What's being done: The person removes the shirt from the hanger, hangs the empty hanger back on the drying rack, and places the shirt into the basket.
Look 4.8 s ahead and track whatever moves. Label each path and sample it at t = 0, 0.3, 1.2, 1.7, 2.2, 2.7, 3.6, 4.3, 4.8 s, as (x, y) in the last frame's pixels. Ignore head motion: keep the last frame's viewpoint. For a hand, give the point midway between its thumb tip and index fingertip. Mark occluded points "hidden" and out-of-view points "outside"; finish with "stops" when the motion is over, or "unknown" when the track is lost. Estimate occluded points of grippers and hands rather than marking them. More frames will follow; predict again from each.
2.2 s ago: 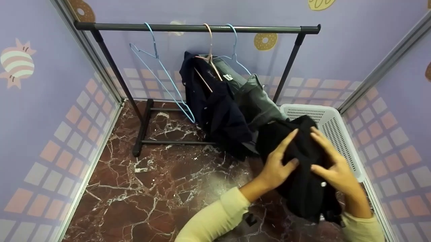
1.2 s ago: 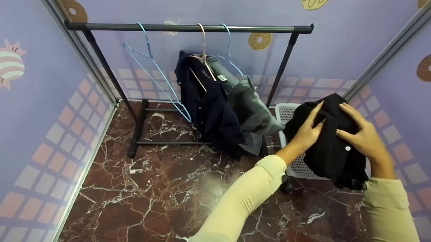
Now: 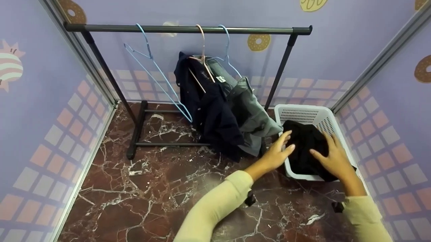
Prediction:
left hand: (290, 135) (282, 145) (227, 149) (211, 151) (205, 151) (204, 156) (199, 151) stops
right hand: (314, 137) (311, 146) (301, 143) (296, 135) (289, 136) (287, 142) unknown

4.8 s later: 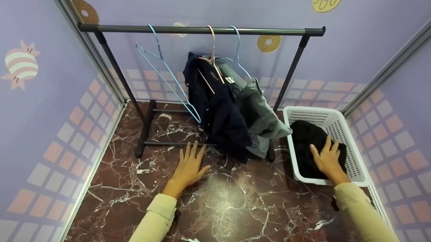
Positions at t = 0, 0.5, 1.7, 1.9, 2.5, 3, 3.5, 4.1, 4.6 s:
left hand: (205, 152) (203, 152) (204, 147) (205, 146) (205, 145) (202, 140) (200, 120) (196, 96) unknown
right hand: (318, 137) (300, 146) (300, 140) (304, 134) (305, 129) (304, 121) (280, 119) (243, 100) (227, 93)

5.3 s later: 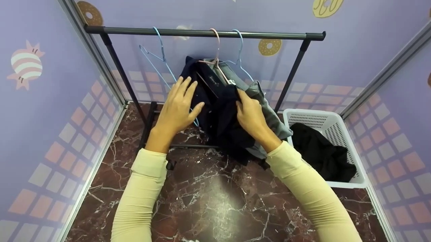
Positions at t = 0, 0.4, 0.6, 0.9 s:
left hand: (197, 90) (195, 78) (194, 74) (188, 70)
right hand: (233, 92) (237, 92) (241, 94) (246, 98)

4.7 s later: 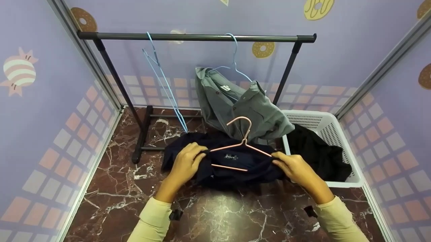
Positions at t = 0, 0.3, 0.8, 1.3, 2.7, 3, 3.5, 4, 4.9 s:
pink hanger: (241, 153) (238, 154) (235, 153) (234, 152) (226, 142) (221, 140) (217, 139) (220, 141) (236, 144)
left hand: (205, 149) (213, 145) (227, 141) (229, 139) (219, 130) (212, 128) (209, 127) (212, 129) (230, 131)
right hand: (270, 156) (268, 156) (266, 155) (264, 154) (268, 148) (274, 146) (275, 149) (265, 154) (262, 157)

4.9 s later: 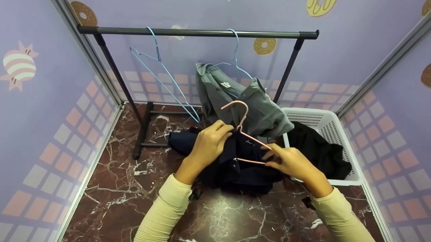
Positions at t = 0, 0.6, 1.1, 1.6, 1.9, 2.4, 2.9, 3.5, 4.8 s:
navy blue shirt: (226, 163) (228, 165) (223, 166) (219, 167) (219, 168) (219, 169) (217, 167) stops
pink hanger: (236, 141) (243, 141) (258, 137) (285, 133) (304, 125) (286, 124) (273, 128) (266, 127) (259, 121)
left hand: (230, 128) (230, 128) (216, 129) (211, 129) (214, 135) (228, 143) (240, 158) (241, 166) (197, 84)
right hand: (262, 154) (270, 154) (286, 151) (314, 157) (327, 155) (307, 154) (295, 155) (288, 154) (282, 148)

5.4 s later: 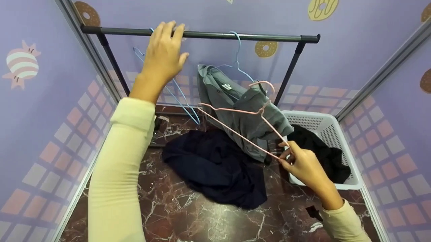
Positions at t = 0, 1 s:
pink hanger: (253, 123) (243, 114)
right hand: (278, 150) (270, 141)

